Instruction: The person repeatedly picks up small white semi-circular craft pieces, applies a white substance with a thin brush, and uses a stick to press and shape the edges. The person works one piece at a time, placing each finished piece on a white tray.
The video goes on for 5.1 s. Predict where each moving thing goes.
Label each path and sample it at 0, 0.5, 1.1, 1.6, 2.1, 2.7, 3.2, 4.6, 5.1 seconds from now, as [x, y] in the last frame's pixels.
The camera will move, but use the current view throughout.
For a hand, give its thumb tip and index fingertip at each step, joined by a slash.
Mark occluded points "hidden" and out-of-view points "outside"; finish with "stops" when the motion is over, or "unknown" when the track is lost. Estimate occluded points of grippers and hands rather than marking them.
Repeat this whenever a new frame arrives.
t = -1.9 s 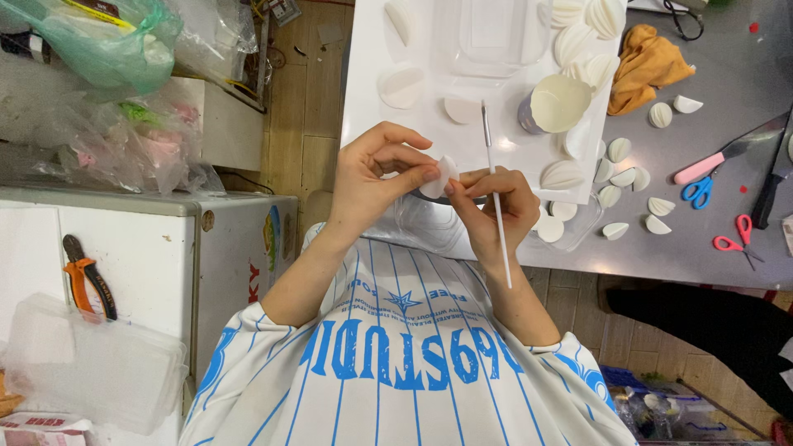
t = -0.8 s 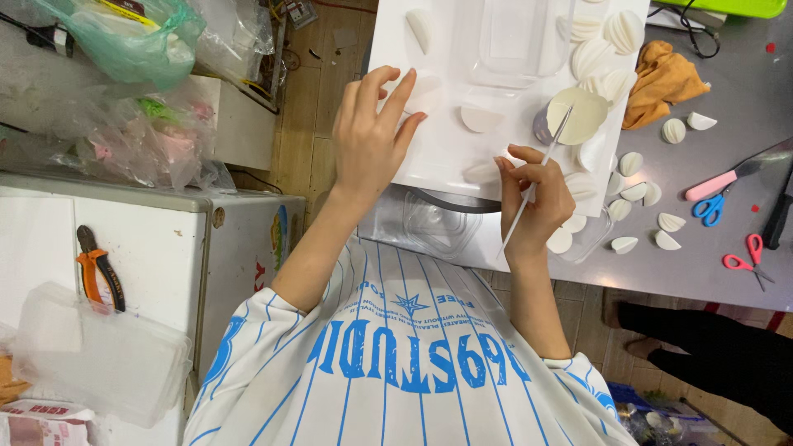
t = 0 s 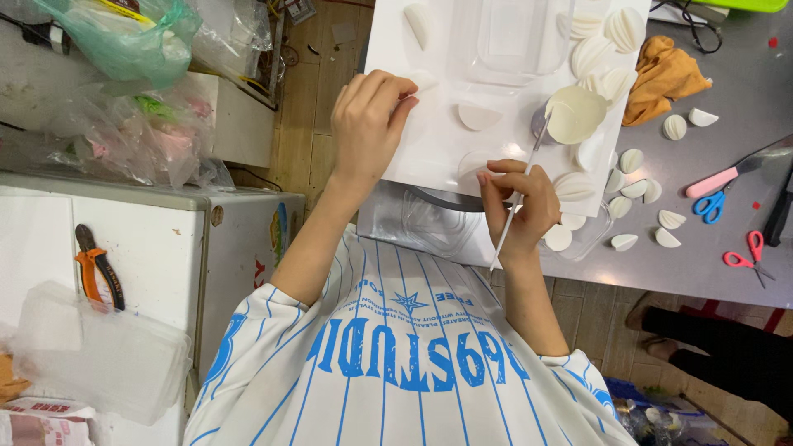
thin white brush: [520, 188] [505, 198] [514, 208] [538, 206] [535, 210] [520, 236] [633, 104] [609, 245] [499, 155]
white semicircular craft piece: [475, 167] [475, 167] [475, 167] [475, 167] [475, 167] [475, 167] [475, 167] [475, 167] [471, 144]
white semicircular craft piece: [419, 85] [461, 175] [466, 211] [489, 190] [488, 210] [473, 215] [443, 191] [458, 191] [410, 153]
left hand: [413, 101]/[408, 94] [450, 172]/[475, 135] [439, 190]/[454, 178] [473, 221]/[485, 208] [473, 233]/[475, 197] [445, 247]/[449, 202] [403, 210]/[416, 182] [420, 202]/[439, 190] [375, 172]/[395, 149]
right hand: [482, 169]/[501, 177] [462, 196]/[474, 181] [501, 213]/[483, 202] [496, 194]/[508, 182] [489, 200]/[496, 189] [459, 242]/[494, 230] [581, 95]/[587, 97] [516, 219]/[514, 192] [488, 155]/[490, 148]

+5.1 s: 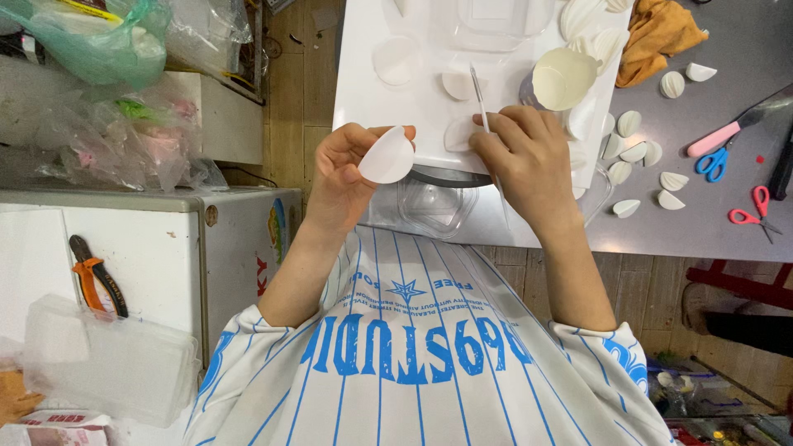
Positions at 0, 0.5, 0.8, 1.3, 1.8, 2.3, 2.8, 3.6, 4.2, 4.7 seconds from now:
thin white brush: [489, 142] [526, 178] [554, 189] [505, 202] [503, 212] [500, 192] [503, 199] [493, 184] [612, 88] [583, 234]
white semicircular craft piece: [460, 134] [473, 184] [482, 190] [448, 188] [450, 195] [446, 184] [445, 189] [455, 183] [424, 178] [434, 189]
white semicircular craft piece: [387, 156] [431, 213] [430, 182] [438, 192] hidden hidden hidden hidden hidden hidden
left hand: [359, 173]/[380, 147] [404, 224]/[424, 189] [402, 198]/[420, 166] [424, 215]/[428, 175] [429, 225]/[433, 185] [433, 186]/[433, 176] [434, 192]/[440, 177] [444, 188]/[442, 180] [411, 176]/[411, 158] [419, 177]/[425, 161]
right hand: [478, 144]/[479, 137] [467, 184]/[490, 179] [492, 193]/[500, 192] [461, 204]/[461, 196] [460, 202]/[462, 209] [451, 191]/[462, 182] [444, 203]/[466, 196] [459, 188]/[462, 172] [575, 75]/[579, 85] [579, 238]/[557, 210]

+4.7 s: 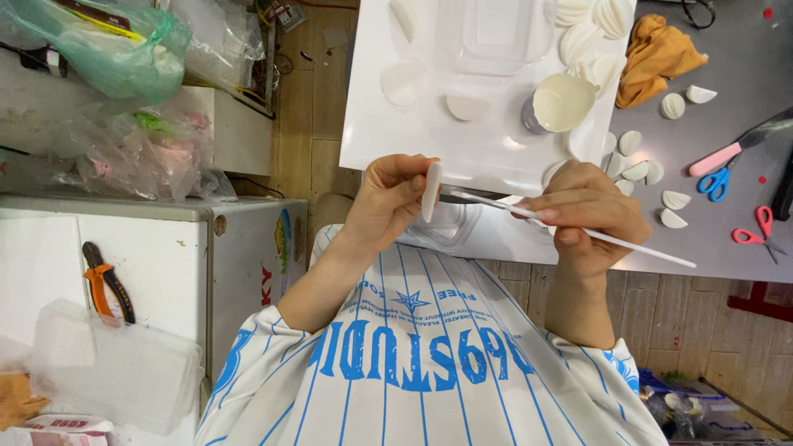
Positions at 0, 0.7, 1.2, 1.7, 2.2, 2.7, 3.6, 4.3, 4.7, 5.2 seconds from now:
thin white brush: [570, 228] [554, 247] [517, 203] [520, 200] [517, 178] [508, 176] [504, 191] [493, 195] [493, 195] [500, 196]
white semicircular craft piece: [431, 191] [422, 189] [473, 211] [476, 202] [457, 167] [452, 163] [445, 200] [445, 216] stops
white semicircular craft piece: [403, 83] [403, 83] [403, 83] [401, 86] [431, 155] [442, 166] hidden hidden hidden hidden
left hand: [417, 180]/[423, 165] [410, 177]/[419, 163] [428, 147]/[426, 133] [399, 97]/[390, 88] [425, 158]/[421, 161] [438, 178]/[429, 179] [444, 210]/[444, 188] [436, 203]/[442, 188] [444, 232]/[443, 198] [452, 242]/[443, 196]
right hand: [566, 230]/[546, 206] [529, 253]/[500, 229] [474, 208]/[479, 195] [479, 202]/[486, 187] [470, 169]/[481, 160] [462, 164]/[471, 155] [443, 218]/[464, 199] [457, 209]/[467, 200] [461, 210]/[471, 202] [465, 207]/[475, 201]

